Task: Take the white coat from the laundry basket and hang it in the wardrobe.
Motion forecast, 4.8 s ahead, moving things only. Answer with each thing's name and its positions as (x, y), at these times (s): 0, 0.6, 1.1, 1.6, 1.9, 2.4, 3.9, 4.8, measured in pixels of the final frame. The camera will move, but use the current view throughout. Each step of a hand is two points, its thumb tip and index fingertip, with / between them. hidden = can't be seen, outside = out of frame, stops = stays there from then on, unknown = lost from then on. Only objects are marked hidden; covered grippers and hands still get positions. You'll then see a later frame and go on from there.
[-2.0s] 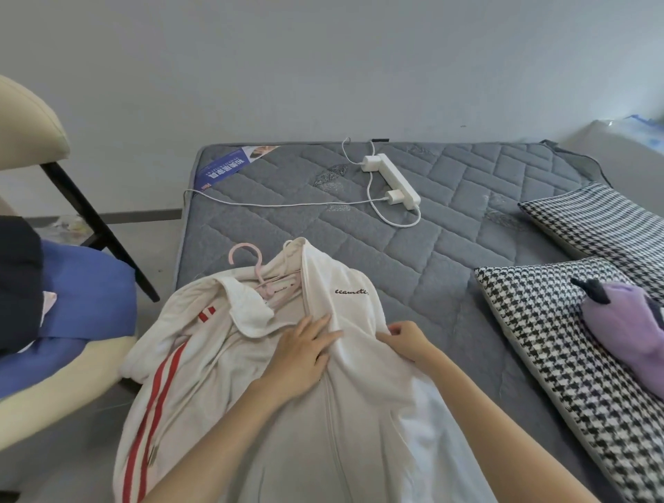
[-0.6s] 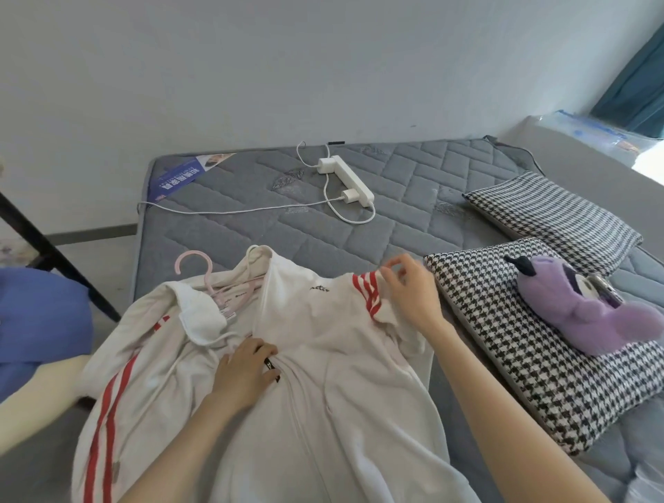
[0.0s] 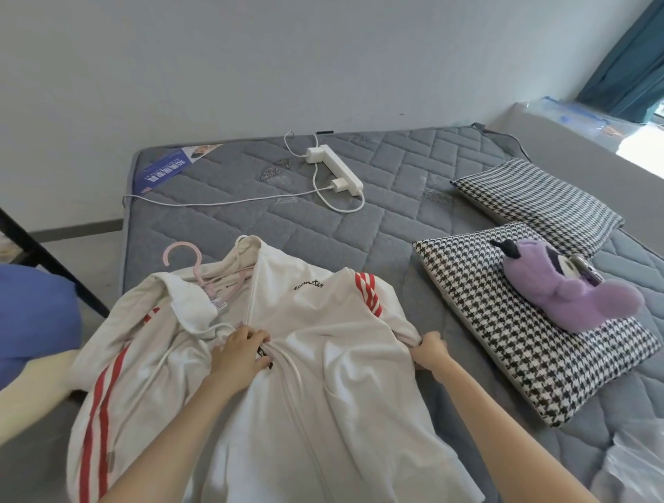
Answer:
white zip hoodie with red stripes: (275, 389) (274, 384) (270, 390) (268, 388) (271, 386) (275, 396) (270, 372) (251, 363)
left hand: (272, 354)/(268, 336) (272, 351)/(269, 334) (223, 333)/(227, 315) (191, 309)/(197, 317) (204, 274)/(189, 284) (268, 350)/(266, 335) (174, 292)/(157, 276) (140, 315)/(146, 309)
right hand: (395, 344)/(423, 344) (487, 251)/(483, 229) (344, 312)/(337, 303) (257, 352)/(268, 344) (276, 373)/(278, 350) (282, 359)/(280, 355) (257, 277)/(252, 280) (243, 239)/(237, 239)

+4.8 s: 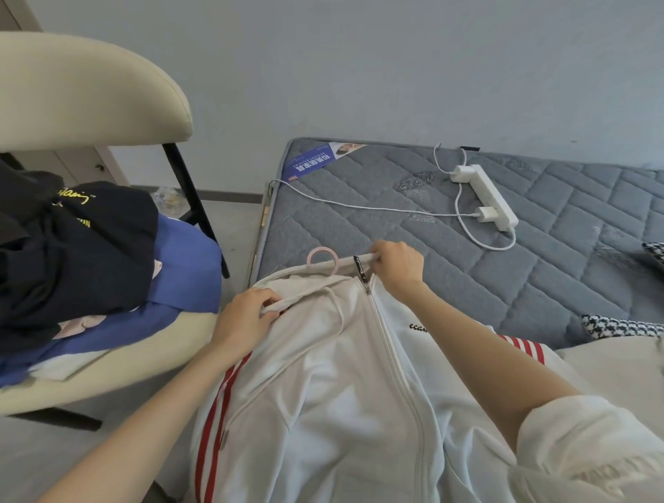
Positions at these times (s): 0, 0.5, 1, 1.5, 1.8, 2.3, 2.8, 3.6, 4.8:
white zip hoodie with red stripes: (363, 394) (372, 398) (378, 412) (372, 404) (363, 396) (362, 401) (366, 395) hidden hidden
light pink plastic hanger: (333, 273) (333, 273) (333, 273) (333, 273) (327, 278) (328, 284) (357, 190) hidden hidden
left hand: (277, 307)/(282, 302) (275, 305)/(283, 298) (305, 310)/(314, 280) (313, 321)/(317, 304) (294, 324)/(304, 309) (278, 318)/(286, 316) (221, 201)/(235, 204) unknown
right hand: (382, 256)/(374, 254) (429, 246)/(424, 237) (441, 329)/(435, 326) (388, 278)/(379, 269) (346, 279)/(335, 279) (327, 297)/(340, 294) (355, 197)/(359, 194) unknown

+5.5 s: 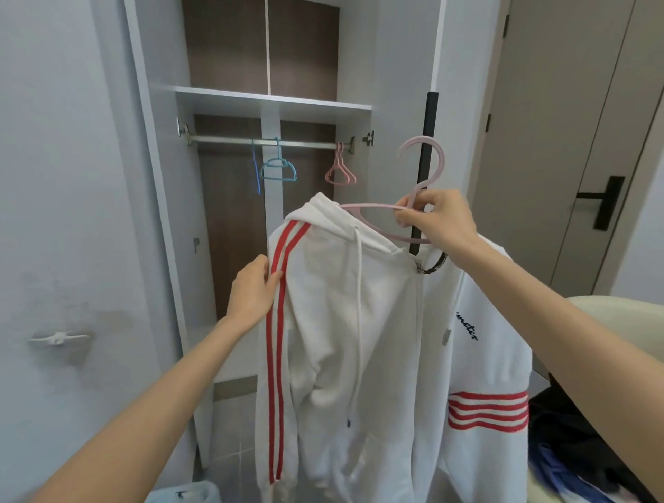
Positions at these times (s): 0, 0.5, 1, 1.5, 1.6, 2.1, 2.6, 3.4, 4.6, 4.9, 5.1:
white zip hoodie with red stripes: (389, 363) (390, 368) (395, 394) (366, 410) (362, 412) (375, 405) (358, 386) (375, 408) (394, 400) (384, 394) (383, 396)
light pink plastic hanger: (409, 211) (428, 233) (390, 260) (380, 286) (373, 287) (360, 289) (350, 253) (355, 267) (413, 258) (402, 267) (394, 275)
left hand: (283, 267)/(275, 269) (283, 246)/(281, 241) (361, 258)/(356, 274) (357, 287)/(351, 305) (359, 283)/(351, 308) (364, 288)/(360, 304) (354, 249)/(339, 278) (366, 261)/(347, 286) (413, 246)/(406, 271) (401, 255)/(387, 283) (393, 263)/(378, 290)
right hand: (398, 212)/(396, 214) (423, 239)/(421, 239) (386, 257)/(397, 247) (425, 288)/(428, 282) (423, 280)/(420, 278) (428, 258)/(423, 255) (403, 308)/(392, 290) (424, 265)/(422, 273) (432, 252)/(437, 258) (448, 241)/(442, 242) (447, 253)/(443, 263)

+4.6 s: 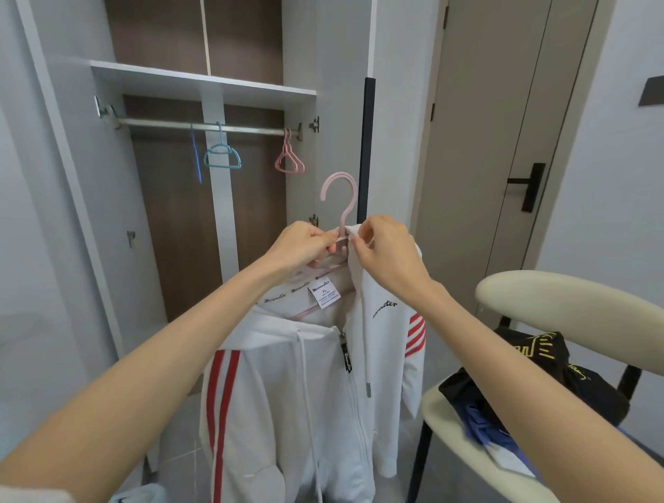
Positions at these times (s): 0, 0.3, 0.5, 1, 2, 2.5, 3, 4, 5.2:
white zip hoodie with red stripes: (322, 379) (312, 374) (313, 376) (330, 376) (299, 386) (308, 387) (318, 401) (354, 384) (345, 391)
light pink plastic hanger: (341, 241) (331, 250) (322, 258) (320, 259) (311, 252) (320, 257) (331, 263) (340, 259) (339, 265)
left hand: (339, 229)/(333, 254) (328, 238)/(315, 266) (320, 246)/(305, 274) (317, 250)/(302, 276) (315, 237)/(294, 269) (323, 244)/(302, 270) (333, 250)/(302, 277) (271, 234)/(266, 239) (265, 233)/(276, 233)
right hand: (356, 233)/(362, 239) (373, 222)/(365, 224) (373, 234)/(370, 245) (407, 210)/(395, 207) (368, 244)/(380, 246) (394, 239)/(388, 229) (356, 259)/(360, 269) (373, 258)/(380, 270) (369, 265)/(370, 272)

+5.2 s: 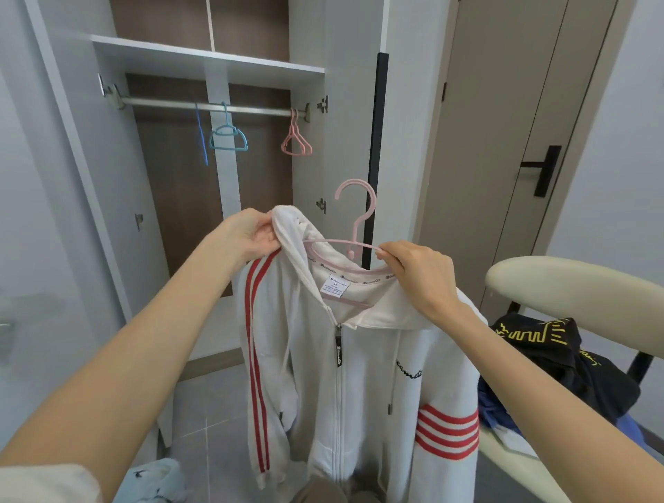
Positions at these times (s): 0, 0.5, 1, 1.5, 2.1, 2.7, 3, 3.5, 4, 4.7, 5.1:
white zip hoodie with red stripes: (358, 373) (345, 366) (339, 372) (340, 373) (342, 373) (351, 372) (353, 368) (350, 368) (337, 378) (311, 370) (316, 369)
light pink plastic hanger: (353, 248) (356, 236) (340, 240) (353, 238) (345, 236) (357, 239) (363, 225) (359, 220) (339, 227) (324, 210) (323, 204)
left hand: (277, 216)/(288, 215) (250, 225)/(265, 219) (267, 218)/(266, 225) (244, 224)/(251, 237) (275, 231)/(260, 241) (290, 229)/(258, 224) (274, 225)/(275, 234) (240, 236)/(233, 231) (321, 220)/(327, 231) (311, 202)/(315, 220) (309, 195)/(313, 211)
right hand: (384, 248)/(384, 256) (392, 239)/(387, 251) (375, 239)/(373, 244) (391, 237)/(385, 243) (377, 235)/(376, 242) (391, 237)/(389, 244) (399, 224)/(395, 229) (395, 218)/(390, 227) (374, 224)/(372, 223) (322, 253)/(321, 256) (332, 242)/(330, 256)

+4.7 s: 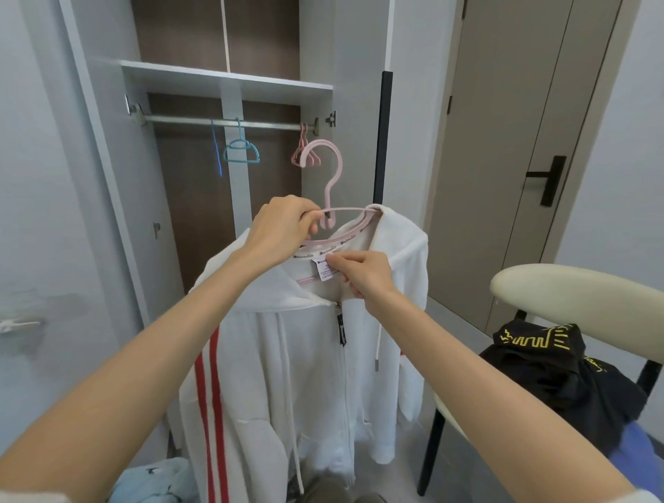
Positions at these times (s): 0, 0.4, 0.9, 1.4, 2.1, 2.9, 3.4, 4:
white zip hoodie with red stripes: (316, 363) (321, 363) (326, 362) (303, 315) (270, 140) (289, 170) (292, 157) (274, 166)
light pink plastic hanger: (329, 216) (328, 210) (325, 217) (307, 222) (270, 84) (284, 116) (279, 117) (274, 129)
left hand: (318, 208)/(321, 225) (315, 202)/(319, 217) (315, 208)/(321, 221) (298, 218)/(304, 227) (261, 79)/(268, 85) (266, 119)/(269, 118) (241, 123)/(238, 117) (226, 144)/(209, 135)
right hand: (327, 256)/(327, 258) (336, 246)/(335, 258) (331, 263)/(335, 269) (337, 236)/(332, 232) (299, 85)/(300, 94) (295, 114)/(294, 117) (283, 122)/(282, 124) (276, 136)/(274, 134)

